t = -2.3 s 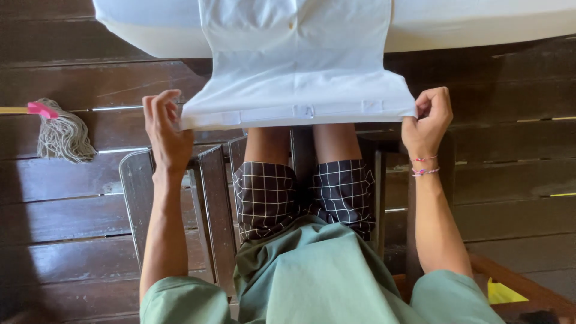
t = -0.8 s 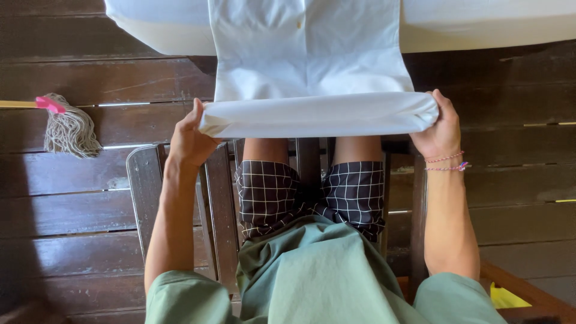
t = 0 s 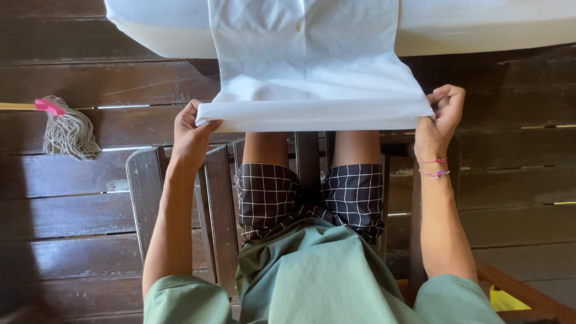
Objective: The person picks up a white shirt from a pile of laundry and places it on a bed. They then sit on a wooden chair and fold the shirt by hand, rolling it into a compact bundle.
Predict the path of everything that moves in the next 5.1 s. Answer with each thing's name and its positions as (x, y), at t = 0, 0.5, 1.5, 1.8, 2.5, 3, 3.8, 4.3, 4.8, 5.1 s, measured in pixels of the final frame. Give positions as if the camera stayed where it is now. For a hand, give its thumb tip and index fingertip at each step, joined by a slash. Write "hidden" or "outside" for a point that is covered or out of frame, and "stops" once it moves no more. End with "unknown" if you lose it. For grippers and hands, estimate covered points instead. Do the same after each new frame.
left hand: (221, 120)/(209, 114) (192, 115)/(188, 92) (220, 136)/(217, 130) (208, 113)/(207, 110) (205, 111)/(220, 115) (192, 103)/(214, 98) (207, 113)/(201, 106) (210, 111)/(205, 110) (204, 108)/(212, 103) (203, 108)/(221, 108)
right hand: (420, 98)/(438, 94) (417, 108)/(422, 108) (396, 126)/(399, 120) (402, 110)/(407, 109) (423, 99)/(413, 105) (399, 122)/(412, 109) (423, 111)/(428, 99) (414, 112)/(430, 114) (418, 104)/(415, 104) (422, 105)/(424, 116)

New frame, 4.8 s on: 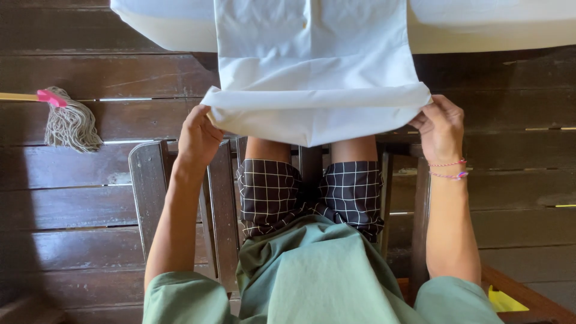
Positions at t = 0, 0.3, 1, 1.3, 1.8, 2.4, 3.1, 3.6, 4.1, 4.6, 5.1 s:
white shirt: (315, 74) (316, 75) (313, 72) (308, 73) (314, 74) (312, 73) (302, 71) (303, 77) stops
left hand: (207, 101)/(216, 97) (205, 101)/(224, 102) (197, 99)/(218, 103) (188, 93)/(205, 96) (210, 108)/(216, 116) (234, 122)/(221, 117) (192, 122)/(180, 91) (206, 129)/(212, 112) (206, 134)/(211, 114) (220, 129)/(217, 111) (226, 106)/(221, 98)
right hand: (424, 102)/(421, 102) (428, 103)/(429, 114) (432, 95)/(425, 110) (426, 93)/(416, 113) (439, 96)/(433, 112) (434, 108)/(447, 95) (405, 115)/(405, 114) (381, 133)/(389, 119) (400, 117)/(398, 120) (374, 135)/(379, 109) (384, 131)/(383, 109)

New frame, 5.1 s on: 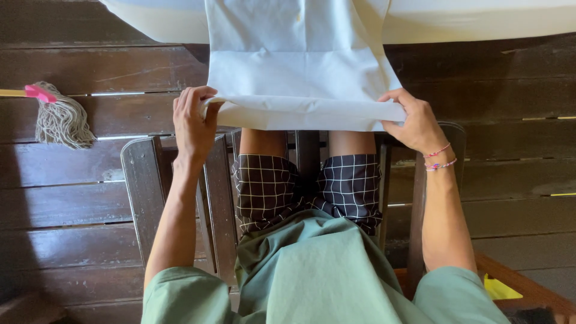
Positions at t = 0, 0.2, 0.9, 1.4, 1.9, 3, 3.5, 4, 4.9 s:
white shirt: (300, 68) (301, 68) (305, 67) (303, 63) (294, 65) (293, 53) (309, 55) stops
left hand: (219, 100)/(214, 91) (212, 100)/(211, 93) (190, 101)/(195, 93) (191, 107)/(196, 93) (180, 100)/(177, 85) (170, 109)/(141, 86) (191, 91)/(191, 92) (196, 102)/(209, 103) (209, 110)/(196, 95)
right hand: (382, 123)/(381, 100) (388, 112)/(399, 105) (417, 93)/(415, 108) (410, 104)/(433, 84) (393, 123)/(388, 104) (397, 112)/(404, 105) (428, 98)/(429, 94) (451, 93)/(446, 94) (450, 96)/(433, 90)

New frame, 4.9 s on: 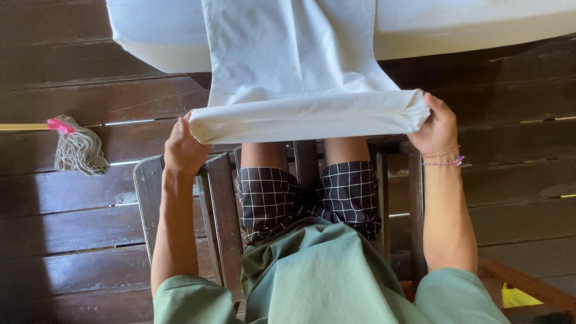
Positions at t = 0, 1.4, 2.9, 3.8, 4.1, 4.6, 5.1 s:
white shirt: (297, 76) (291, 78) (280, 126) (295, 118) (300, 114) (302, 109) (307, 123)
left hand: (211, 128)/(199, 116) (189, 129)/(192, 121) (135, 133)/(80, 128) (223, 143)/(218, 134) (218, 131)/(214, 128) (218, 120)/(222, 121) (193, 131)/(208, 130)
right hand: (427, 101)/(411, 97) (396, 120)/(396, 109) (423, 113)/(415, 67) (383, 133)/(378, 114) (386, 118)/(388, 113) (390, 104)/(387, 102) (408, 101)/(400, 105)

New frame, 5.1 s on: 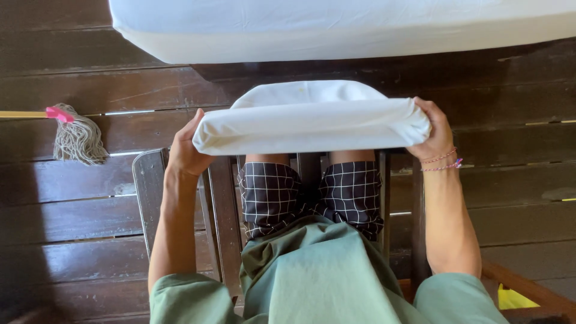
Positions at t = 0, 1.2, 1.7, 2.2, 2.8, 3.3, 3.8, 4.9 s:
white shirt: (311, 120) (304, 109) (300, 107) (292, 110) (303, 109) (306, 113) (298, 119) (318, 117)
left hand: (192, 124)/(208, 124) (214, 121)/(206, 115) (199, 117)/(188, 106) (189, 132)/(195, 111) (207, 108)/(205, 105) (212, 112)/(224, 117) (185, 114)/(215, 121) (200, 113)/(212, 110)
right hand: (416, 100)/(407, 104) (391, 110)/(401, 107) (400, 109)/(405, 98) (381, 121)/(384, 112) (396, 105)/(405, 102) (406, 96)/(401, 102) (385, 124)/(378, 124) (442, 98)/(445, 93)

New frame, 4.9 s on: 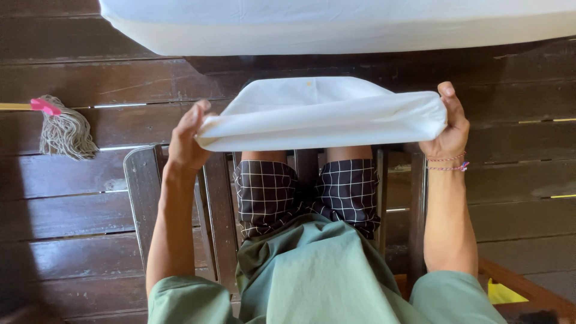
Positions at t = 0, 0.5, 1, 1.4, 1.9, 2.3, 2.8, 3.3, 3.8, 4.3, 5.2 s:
white shirt: (320, 115) (301, 108) (304, 108) (301, 108) (309, 107) (302, 107) (303, 107) (304, 106) (310, 115) (321, 112) (305, 106)
left hand: (197, 109)/(209, 106) (181, 115)/(167, 80) (209, 121)/(172, 85) (191, 119)/(152, 86) (201, 134)/(191, 94) (190, 126)/(174, 96) (195, 117)/(193, 115) (193, 113)/(192, 99) (215, 118)/(226, 114) (215, 121)/(219, 145) (177, 104)/(202, 97)
right hand: (446, 98)/(450, 93) (401, 124)/(423, 96) (401, 110)/(419, 91) (401, 110)/(413, 91) (415, 100)/(425, 98) (406, 106)/(417, 95) (405, 107)/(415, 109) (406, 104)/(415, 106) (409, 100)/(402, 103) (446, 100)/(444, 94) (393, 119)/(404, 104)

